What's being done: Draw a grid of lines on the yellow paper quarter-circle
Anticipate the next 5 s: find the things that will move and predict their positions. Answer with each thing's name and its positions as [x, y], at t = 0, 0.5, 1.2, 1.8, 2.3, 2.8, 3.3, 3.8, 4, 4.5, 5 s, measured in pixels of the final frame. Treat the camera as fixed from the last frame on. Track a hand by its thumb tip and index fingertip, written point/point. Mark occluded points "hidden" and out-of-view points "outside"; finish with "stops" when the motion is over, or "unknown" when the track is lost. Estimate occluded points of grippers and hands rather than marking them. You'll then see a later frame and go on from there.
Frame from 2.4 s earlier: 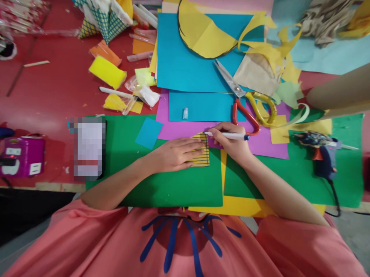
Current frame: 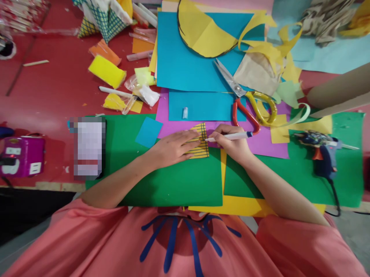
yellow lined paper quarter-circle: [195, 143] [195, 139] [195, 139] [194, 139] [195, 139] [194, 139] [195, 139] [197, 143] [200, 150] stops
white marker with blue end: [230, 137] [226, 138] [231, 137] [226, 141] [228, 141] [225, 143] [225, 144] [234, 134] [231, 134] stops
left hand: [192, 154]/[200, 142] [191, 150]/[198, 139] [191, 150]/[199, 139] [192, 149]/[199, 142] [192, 149]/[198, 142] [192, 150]/[199, 142] [192, 150]/[199, 142] [193, 156]/[202, 149] [195, 162]/[203, 155] stops
right hand: [211, 134]/[214, 142] [208, 133]/[210, 140] [212, 135]/[214, 143] [209, 137]/[212, 144] [211, 139]/[213, 147] [209, 142]/[213, 149] [209, 144]/[217, 153] [218, 128]/[216, 134] [216, 127]/[214, 132] [212, 129]/[211, 134] [212, 130]/[213, 137]

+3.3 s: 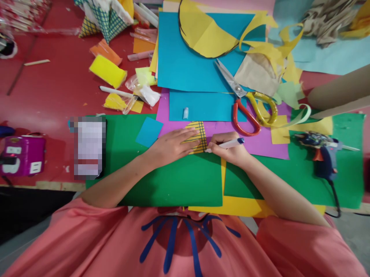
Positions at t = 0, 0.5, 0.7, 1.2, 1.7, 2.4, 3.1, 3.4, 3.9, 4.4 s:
yellow lined paper quarter-circle: [195, 139] [197, 144] [200, 151] [200, 151] [200, 151] [200, 151] [200, 146] [200, 147] [200, 147] [198, 141]
white marker with blue end: [225, 145] [234, 134] [231, 134] [228, 135] [229, 135] [228, 136] [228, 135] [226, 136] stops
left hand: [192, 150]/[199, 142] [193, 156]/[202, 149] [195, 162]/[203, 155] [196, 163]/[204, 153] [196, 163]/[205, 154] [195, 162]/[205, 154] [195, 157]/[204, 146] [195, 157]/[202, 147] [195, 157]/[202, 146] [193, 152]/[200, 142]
right hand: [210, 145]/[217, 154] [218, 128]/[217, 134] [216, 127]/[215, 133] [212, 129]/[212, 135] [212, 130]/[214, 137] [212, 130]/[214, 137] [213, 129]/[213, 137] [210, 131]/[211, 137] [210, 135]/[213, 142] [210, 133]/[211, 139]

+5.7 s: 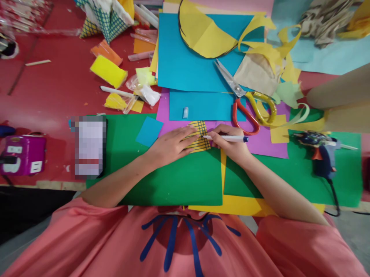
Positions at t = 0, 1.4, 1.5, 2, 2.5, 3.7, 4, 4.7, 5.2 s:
yellow lined paper quarter-circle: [197, 138] [197, 138] [197, 138] [197, 137] [201, 146] [202, 146] [202, 146] [200, 141] [200, 140]
left hand: [192, 149]/[199, 137] [192, 149]/[198, 138] [192, 149]/[199, 138] [192, 148]/[198, 137] [196, 157]/[203, 147] [197, 159]/[204, 147] [197, 158]/[203, 146] [194, 153]/[200, 141] [193, 152]/[199, 139]
right hand: [209, 134]/[211, 141] [209, 139]/[214, 146] [210, 140]/[214, 148] [210, 143]/[215, 151] [216, 126]/[213, 131] [209, 130]/[209, 135] [210, 131]/[212, 138] [216, 126]/[214, 133] [209, 132]/[212, 134]

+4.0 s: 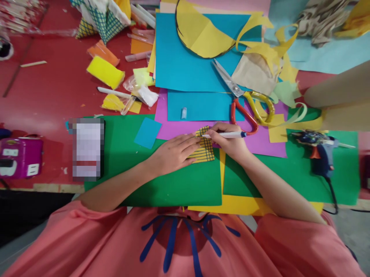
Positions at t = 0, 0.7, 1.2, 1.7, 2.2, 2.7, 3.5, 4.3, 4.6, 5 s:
yellow lined paper quarter-circle: [201, 146] [199, 142] [199, 141] [199, 141] [199, 141] [197, 137] [198, 137] [197, 137] [197, 137] [203, 151]
left hand: [196, 159]/[201, 146] [193, 154]/[199, 141] [192, 153]/[198, 139] [192, 153]/[198, 139] [192, 153]/[198, 139] [191, 150]/[197, 136] [191, 150]/[197, 136] [191, 150]/[197, 137] [191, 150]/[197, 137] [193, 160]/[202, 148]
right hand: [208, 131]/[210, 139] [214, 127]/[213, 133] [208, 133]/[210, 135] [207, 132]/[212, 138] [209, 133]/[213, 140] [206, 135]/[211, 141] [208, 136]/[215, 145] [207, 143]/[216, 150] [207, 143]/[215, 150] [215, 128]/[212, 131]

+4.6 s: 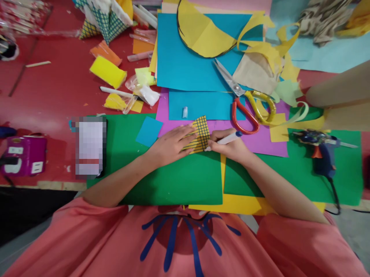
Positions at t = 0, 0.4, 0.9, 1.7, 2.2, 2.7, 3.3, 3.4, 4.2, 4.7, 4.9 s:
yellow lined paper quarter-circle: [198, 136] [204, 150] [204, 149] [204, 149] [204, 149] [202, 144] stops
white marker with blue end: [224, 141] [232, 131] [224, 134] [225, 135] [228, 134] [223, 135] [224, 136] [224, 136] [224, 139] [223, 141] [223, 142]
left hand: [192, 149]/[198, 136] [194, 159]/[202, 148] [194, 159]/[203, 148] [194, 158]/[201, 147] [194, 157]/[201, 147] [192, 152]/[198, 142] stops
right hand: [208, 142]/[216, 149] [216, 127]/[213, 131] [208, 131]/[207, 133] [208, 133]/[208, 138] [210, 133]/[211, 139] [207, 132]/[207, 136] [207, 134]/[210, 141] [207, 135]/[210, 142] [209, 139]/[216, 148] [208, 144]/[216, 151] [209, 145]/[218, 151]

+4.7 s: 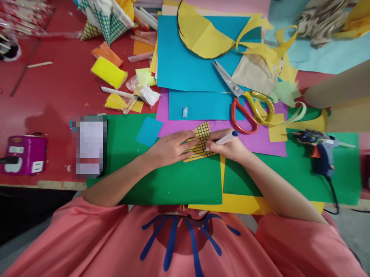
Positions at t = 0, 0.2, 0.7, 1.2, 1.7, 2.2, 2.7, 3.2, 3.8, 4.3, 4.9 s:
white marker with blue end: [223, 141] [222, 142] [222, 145] [233, 131] [238, 127] [242, 131] [223, 132] [223, 132] [224, 133] [223, 134] [226, 134]
left hand: [192, 153]/[198, 143] [192, 152]/[198, 143] [191, 152]/[198, 143] [192, 153]/[199, 142] [194, 155]/[202, 143] [200, 164]/[204, 145] [195, 151]/[198, 138] [194, 149]/[197, 138] [193, 148]/[196, 133] stops
right hand: [208, 143]/[216, 150] [208, 145]/[217, 151] [207, 148]/[214, 154] [220, 124]/[209, 127] [226, 119]/[218, 115] [227, 124]/[225, 121] [208, 129]/[210, 131] [208, 130]/[209, 132] [210, 128]/[213, 133] [207, 130]/[211, 135] [210, 133]/[215, 139]

